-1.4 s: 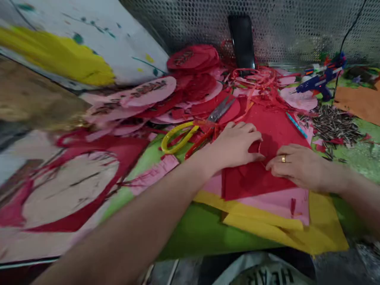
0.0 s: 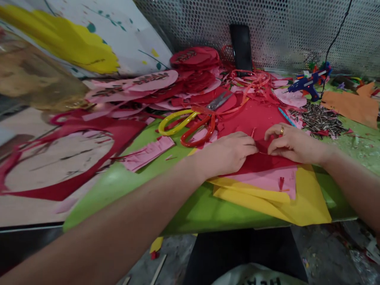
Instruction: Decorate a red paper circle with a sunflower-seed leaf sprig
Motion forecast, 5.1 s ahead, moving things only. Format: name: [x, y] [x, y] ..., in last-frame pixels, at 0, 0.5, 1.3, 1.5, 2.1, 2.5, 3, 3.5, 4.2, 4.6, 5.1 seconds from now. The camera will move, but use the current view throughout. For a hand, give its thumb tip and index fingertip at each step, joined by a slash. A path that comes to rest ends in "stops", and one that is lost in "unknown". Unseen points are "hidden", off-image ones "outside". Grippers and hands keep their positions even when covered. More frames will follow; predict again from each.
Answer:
left hand: [248, 153]/[258, 155] [248, 154]/[260, 156] [248, 155]/[261, 156] [248, 155]/[260, 156] [249, 150]/[262, 149] [261, 161]/[263, 162] [263, 161]/[259, 164] [260, 157]/[259, 162] [264, 162]/[261, 165] [263, 166]/[265, 165] [263, 166]/[267, 163]
right hand: [271, 153]/[269, 158] [272, 154]/[269, 160] [277, 163]/[269, 165] [278, 164]/[270, 166] [280, 163]/[272, 166] [275, 162]/[270, 165] [275, 158]/[277, 160] [275, 155]/[273, 158] [290, 131]/[284, 133] [288, 135]/[283, 137] [284, 146]/[282, 147]

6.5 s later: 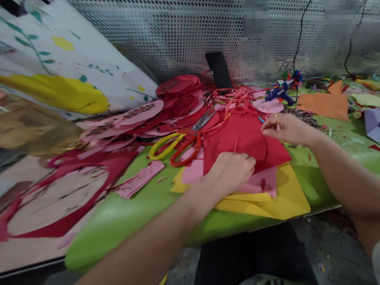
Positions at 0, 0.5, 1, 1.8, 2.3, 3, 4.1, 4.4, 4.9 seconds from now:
blue hot glue gun: [280, 92] [281, 90] [283, 90] [287, 133] [276, 143] [274, 144] [275, 144] stops
left hand: [249, 165]/[247, 170] [247, 164]/[246, 169] [246, 162]/[245, 168] [243, 158]/[244, 165] [244, 157]/[244, 164] [247, 159]/[248, 165] stops
right hand: [263, 133]/[261, 135] [285, 101]/[286, 96] [283, 102]/[286, 97] [292, 145]/[284, 133] [281, 153]/[281, 149] [279, 155]/[281, 151] [279, 153]/[285, 149] [279, 152]/[284, 149] [283, 154]/[283, 149]

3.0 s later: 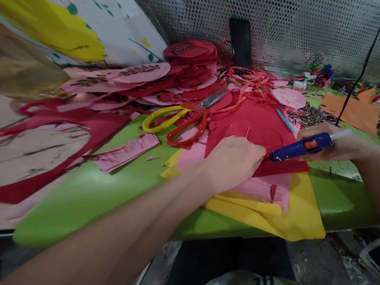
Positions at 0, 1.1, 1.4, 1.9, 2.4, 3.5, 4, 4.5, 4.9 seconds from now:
blue hot glue gun: [300, 148] [300, 147] [302, 148] [304, 148] [307, 147] [303, 98] [305, 103] [309, 106] [309, 106]
left hand: [257, 156]/[256, 162] [257, 157]/[255, 162] [256, 158]/[254, 163] [256, 159]/[255, 164] [256, 162]/[256, 167] [257, 163]/[254, 168] [257, 163]/[255, 169] [259, 161]/[254, 168] [249, 162]/[255, 167]
right hand: [300, 161]/[301, 156] [299, 159]/[305, 155] [300, 157]/[304, 155] [304, 161]/[303, 155] [307, 163]/[299, 151] [305, 109]/[303, 102] [305, 111]/[298, 109] [272, 160]/[269, 162] [271, 162]/[270, 164]

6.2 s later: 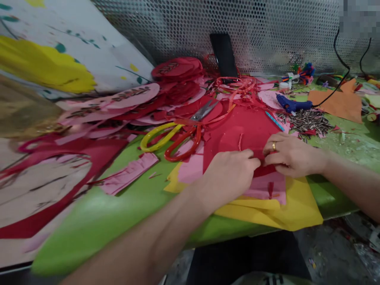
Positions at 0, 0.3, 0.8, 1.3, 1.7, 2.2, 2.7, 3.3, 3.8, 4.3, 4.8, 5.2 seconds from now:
red paper circle: [247, 146] [247, 146] [247, 146] [247, 146] [249, 149] [254, 149] [252, 151] [251, 153] [248, 153] [247, 154] stops
thin twisted red paper stem: [240, 146] [241, 138] [243, 154] [243, 154] [247, 153] [250, 154] [248, 157] [245, 158] [242, 159] [242, 158] stops
left hand: [250, 167]/[256, 169] [243, 159]/[254, 161] [229, 137]/[240, 132] [225, 127]/[227, 124] [234, 135]/[228, 131] [236, 127]/[231, 130] [250, 136]/[247, 127] [249, 140]/[246, 133] [246, 139]/[242, 139] [245, 139]/[232, 143] [244, 138]/[232, 143] [243, 137]/[235, 140]
right hand: [273, 164]/[265, 168] [277, 160]/[265, 165] [281, 143]/[276, 141] [261, 107]/[276, 108] [258, 120]/[264, 125] [258, 118]/[256, 110] [256, 120]/[256, 124] [255, 119]/[259, 126] [258, 120]/[260, 121] [255, 129]/[255, 130] stops

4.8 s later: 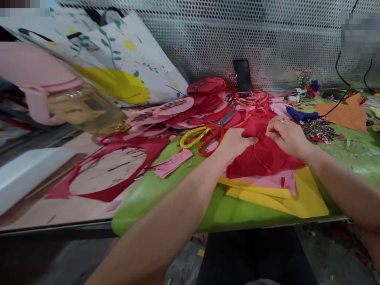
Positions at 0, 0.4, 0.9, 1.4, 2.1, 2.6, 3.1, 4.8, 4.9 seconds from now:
red paper circle: [260, 152] [260, 150] [254, 133] [252, 131] [260, 128] [259, 125] [254, 120] hidden hidden
thin twisted red paper stem: [256, 156] [255, 154] [249, 140] [247, 137] [255, 136] [254, 133] [250, 128] hidden hidden
left hand: [259, 140]/[249, 144] [258, 139]/[251, 141] [249, 127]/[246, 126] [247, 124]/[245, 123] [246, 115]/[243, 113] [257, 129]/[254, 125] [253, 127]/[250, 122] unknown
right hand: [267, 132]/[266, 135] [267, 131]/[267, 135] [266, 139]/[261, 140] [265, 142]/[263, 145] [268, 126]/[267, 121] [266, 127]/[265, 122] [271, 128]/[274, 130] [273, 122]/[272, 127] [267, 130]/[266, 135]

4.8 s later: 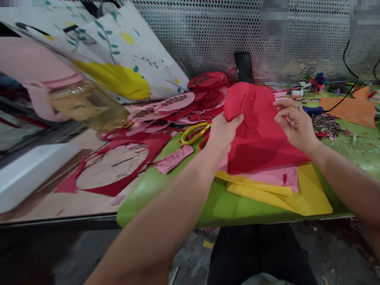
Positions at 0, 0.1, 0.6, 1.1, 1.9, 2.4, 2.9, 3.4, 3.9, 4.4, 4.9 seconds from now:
red paper circle: hidden hidden hidden [251, 108] [262, 102] [258, 102] [255, 102] [257, 103] [241, 94] [260, 103] [255, 106]
thin twisted red paper stem: hidden hidden hidden [245, 117] [253, 108] [250, 107] [250, 108] [252, 110] [235, 100] [254, 106] [250, 109]
right hand: [275, 117]/[274, 123] [269, 126]/[268, 130] [258, 154]/[261, 157] [266, 127]/[263, 118] [266, 120]/[272, 125] [268, 127]/[270, 127] [267, 126]/[262, 121] [267, 123]/[266, 128] [270, 120]/[270, 131] [262, 129]/[268, 126] [274, 122]/[274, 124]

